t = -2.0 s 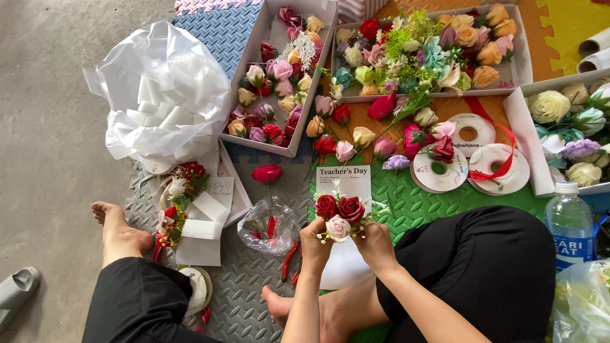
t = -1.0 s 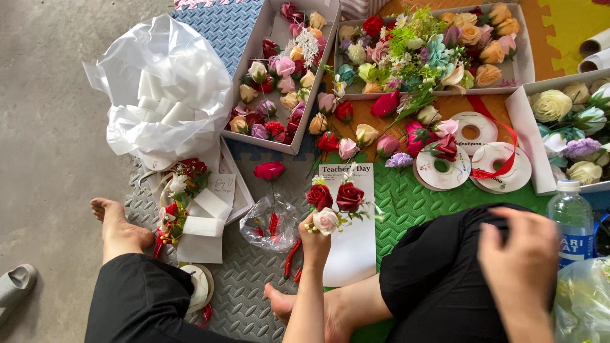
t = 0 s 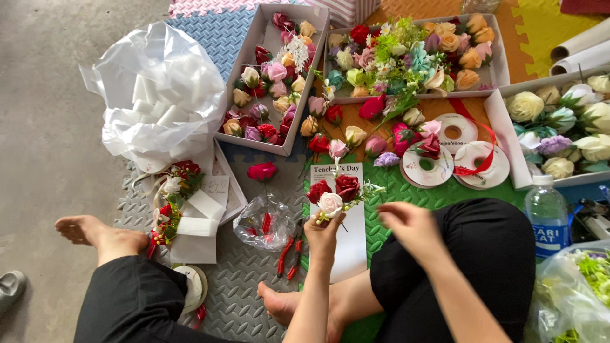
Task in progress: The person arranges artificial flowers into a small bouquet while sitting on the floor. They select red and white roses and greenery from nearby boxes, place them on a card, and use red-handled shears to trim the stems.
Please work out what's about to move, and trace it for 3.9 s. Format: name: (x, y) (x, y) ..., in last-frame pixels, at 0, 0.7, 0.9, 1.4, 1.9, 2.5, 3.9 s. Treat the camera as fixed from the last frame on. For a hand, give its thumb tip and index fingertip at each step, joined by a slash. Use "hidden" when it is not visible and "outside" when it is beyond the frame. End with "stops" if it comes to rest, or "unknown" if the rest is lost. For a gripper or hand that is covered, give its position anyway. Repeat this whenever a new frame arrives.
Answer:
dark red rose with green sprig: (318, 192) (316, 190) (318, 191) (310, 191) (306, 194) (307, 196) (307, 200)
pale pink-white rose: (330, 204) (334, 187) (334, 187) (330, 189) (327, 191) stops
red-handled shears: (291, 253) (291, 253) (291, 253) (292, 241) (321, 248) (321, 235) (325, 232)
left hand: (348, 212)/(335, 203) (342, 209)/(335, 207) (338, 209)/(333, 210) (297, 262)/(286, 253) (315, 281)/(336, 264) (317, 268)/(331, 252) (329, 255)/(335, 253)
right hand: (385, 216)/(378, 208) (337, 225)/(338, 208) (340, 224)/(339, 216) (338, 218)/(338, 216) (340, 217)/(340, 219) stops

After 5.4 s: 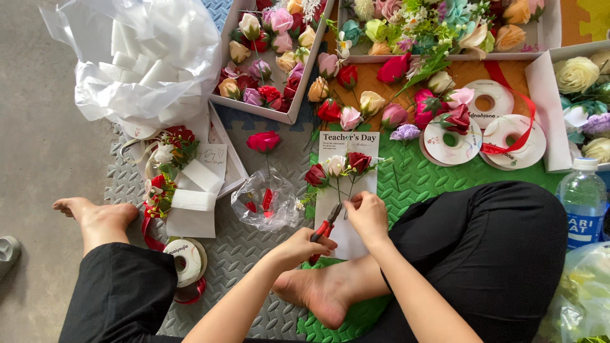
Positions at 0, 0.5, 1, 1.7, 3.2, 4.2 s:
dark red rose with white sprigs: (358, 163) (363, 156) (353, 164) (360, 162) (365, 154) (388, 183)
red-handled shears: (326, 227) (346, 211) (350, 209) (353, 209) (346, 202) (320, 218)
left hand: (328, 249)/(334, 247) (330, 234)/(346, 231) (333, 226)/(347, 220) (343, 214)/(341, 224) (334, 212)/(339, 217) (313, 246)/(328, 241)
right hand: (346, 202)/(352, 203) (375, 200)/(375, 197) (374, 205)/(373, 201) (377, 207)/(375, 203) (380, 217)/(376, 220) (350, 203)/(353, 203)

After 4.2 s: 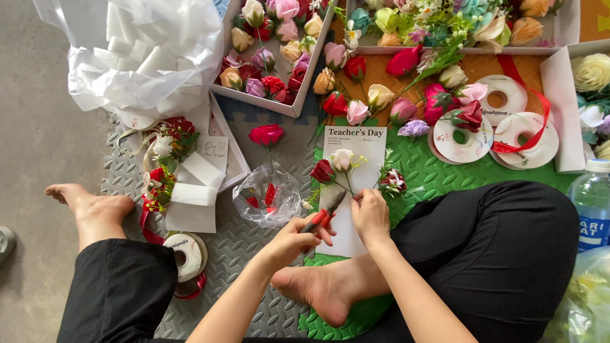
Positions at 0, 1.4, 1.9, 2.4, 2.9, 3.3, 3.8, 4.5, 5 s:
red-handled shears: (323, 215) (344, 207) (348, 223) (313, 223) (299, 234) stops
white foam block: hidden hidden hidden hidden hidden hidden (80, 44) (357, 161) (359, 200)
left hand: (318, 246)/(333, 240) (330, 220)/(335, 223) (329, 237)/(332, 243) (290, 246)/(301, 233) (237, 160)/(245, 139) (140, 79)/(144, 74) (138, 46)/(119, 44) (355, 178)/(346, 161) (359, 216)/(352, 205)
right hand: (353, 200)/(357, 201) (367, 196)/(368, 195) (273, 203)/(264, 194) (434, 164)/(430, 170) (465, 147)/(466, 134) (362, 199)/(349, 201) (417, 160)/(406, 157) (402, 188)/(401, 148) (372, 208)/(372, 206)

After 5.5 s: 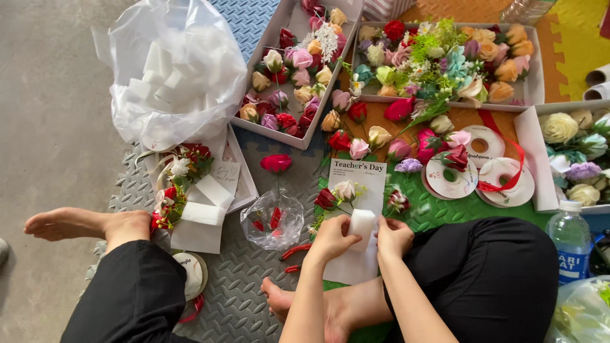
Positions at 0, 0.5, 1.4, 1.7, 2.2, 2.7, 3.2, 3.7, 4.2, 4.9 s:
dark red rose with white sprigs: (397, 201) (390, 182) (396, 194) (393, 195) (393, 197) (394, 196) (393, 200) (389, 201) (392, 198) (398, 198)
white foam block: (361, 229) (363, 226) (370, 223) (370, 224) (371, 224) (371, 224) (371, 224) (372, 226) (370, 232) (377, 220)
left hand: (359, 240)/(353, 229) (362, 239)/(356, 226) (370, 239)/(366, 223) (371, 239)/(366, 222) (371, 239)/(367, 224) (371, 238)/(367, 224) (371, 239)/(368, 225) (373, 240)/(369, 225) (346, 215)/(346, 216) (347, 201)/(342, 204)
right hand: (380, 216)/(386, 219) (380, 209)/(385, 201) (380, 209)/(388, 206) (381, 210)/(390, 204) (380, 210)/(389, 207) (378, 209)/(386, 207) (377, 211)/(387, 210) (375, 213)/(383, 208) (377, 216)/(383, 211) (379, 218)/(389, 211)

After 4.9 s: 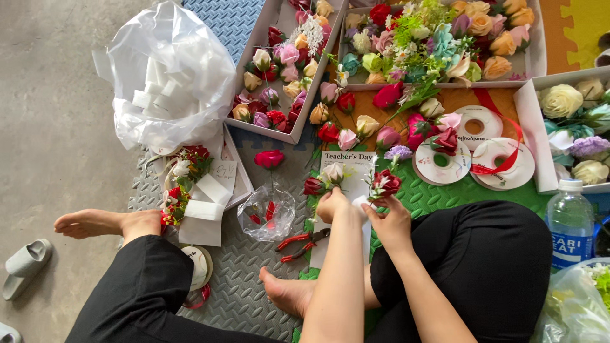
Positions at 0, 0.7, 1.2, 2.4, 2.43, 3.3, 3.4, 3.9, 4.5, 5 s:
dark red rose with white sprigs: (385, 184) (370, 185) (365, 192) (369, 196) (368, 198) (369, 202) (369, 202) (365, 203) (363, 198) (357, 216)
dark red rose with green sprig: (313, 187) (307, 176) (310, 192) (332, 189) (332, 189) (331, 191) (332, 193) (336, 199) (333, 200) (328, 208)
white foam block: (362, 207) (348, 213) (349, 216) (349, 224) (348, 224) (349, 224) (348, 224) (348, 226) (350, 220) (351, 216)
left hand: (337, 190)/(333, 193) (335, 190)/(336, 184) (335, 200)/(336, 194) (343, 207)/(340, 203) (343, 206)/(339, 203) (342, 205)/(340, 199) (342, 206)/(340, 201) (340, 212)/(341, 207) (343, 213)/(341, 207) (340, 212)/(336, 203)
right hand: (364, 205)/(374, 197) (354, 208)/(363, 191) (353, 204)/(359, 198) (346, 223)/(354, 206) (347, 222)/(355, 207) (349, 222)/(358, 206) (350, 221)/(358, 205) (353, 217)/(356, 202) (354, 209)/(361, 200) (349, 215)/(354, 205)

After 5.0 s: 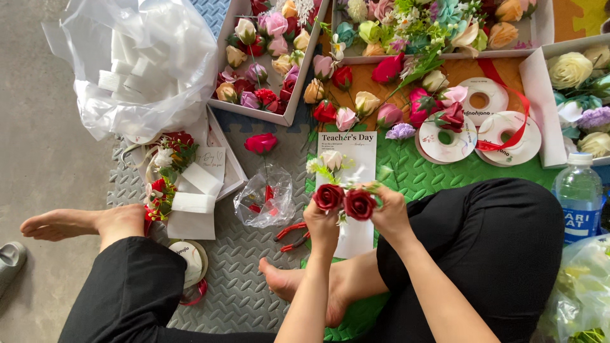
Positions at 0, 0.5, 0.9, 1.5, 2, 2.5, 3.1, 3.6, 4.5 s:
dark red rose with white sprigs: (359, 204) (370, 178) (372, 177) (366, 178) (367, 177) (381, 151) (376, 156) (372, 160) (373, 164)
dark red rose with green sprig: (328, 197) (335, 182) (334, 171) (335, 181) (337, 180) (352, 149) (346, 156) (341, 159) (340, 165)
pale pink-white rose: (331, 160) (331, 160) (331, 160) (331, 160) (331, 160) (329, 162) (315, 163) (350, 180) (355, 184)
white foam block: (353, 204) (353, 200) (354, 198) (353, 202) (355, 201) (357, 197) (357, 188) (365, 193) (370, 194)
left hand: (340, 201)/(337, 191) (341, 188)/(342, 181) (346, 178)/(342, 174) (343, 187)/(343, 179) (347, 187)/(341, 180) (333, 181)/(326, 184) (330, 175)/(330, 174) (347, 187)/(350, 191) (346, 190)/(344, 202)
right hand: (350, 203)/(356, 193) (366, 189)/(365, 186) (364, 187)/(367, 177) (361, 187)/(365, 179) (355, 196)/(362, 175) (355, 193)/(360, 175) (356, 195)/(363, 178) stops

